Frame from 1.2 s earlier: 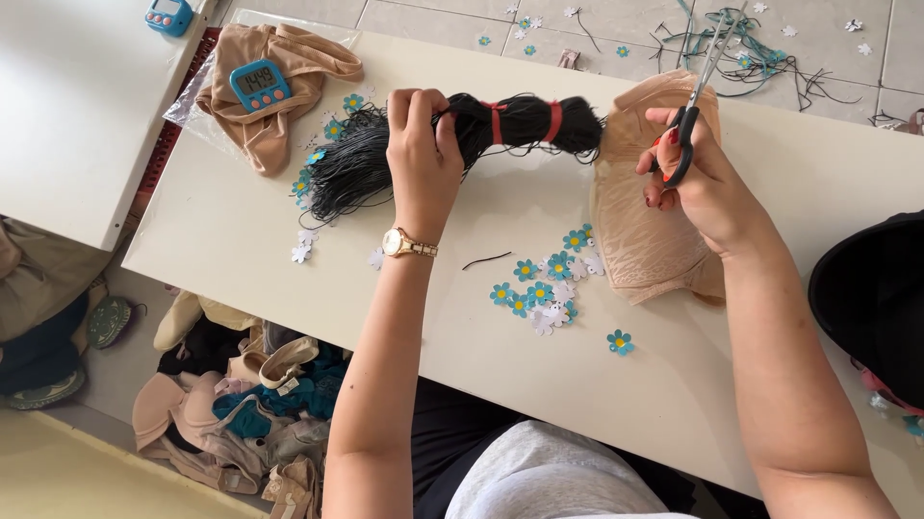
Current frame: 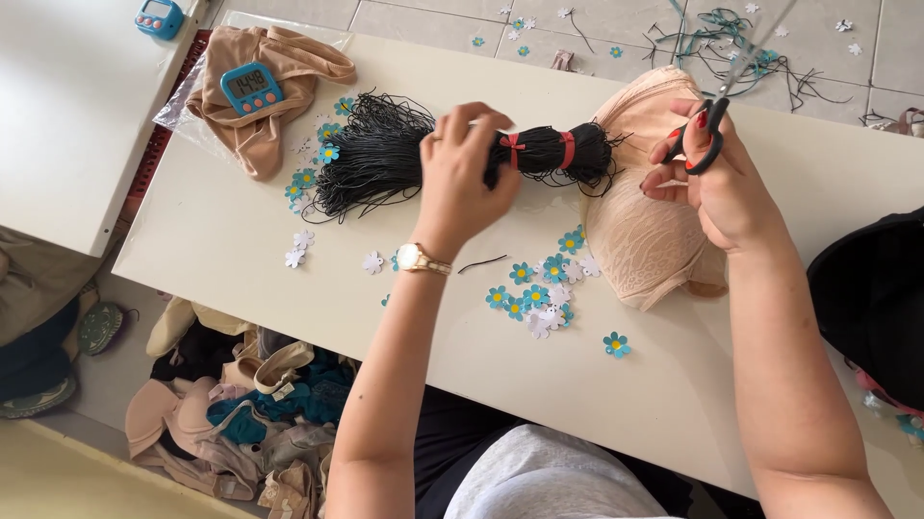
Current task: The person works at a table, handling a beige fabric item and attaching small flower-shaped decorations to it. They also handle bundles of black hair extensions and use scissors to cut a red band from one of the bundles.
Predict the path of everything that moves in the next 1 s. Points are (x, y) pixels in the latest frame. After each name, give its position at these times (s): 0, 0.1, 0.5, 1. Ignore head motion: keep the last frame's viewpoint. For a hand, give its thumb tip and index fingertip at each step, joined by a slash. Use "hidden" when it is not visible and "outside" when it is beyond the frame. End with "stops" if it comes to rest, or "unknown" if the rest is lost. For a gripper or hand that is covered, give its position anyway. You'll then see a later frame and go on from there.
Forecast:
black and red handled scissors: (720, 98) (704, 106) (655, 137) (648, 134)
left hand: (505, 170)/(510, 131) (538, 162)/(530, 141) (529, 136)/(531, 136) (483, 225)/(474, 208)
right hand: (696, 114)/(670, 112) (688, 122)/(651, 122) (650, 155)/(617, 158) (631, 161)/(612, 153)

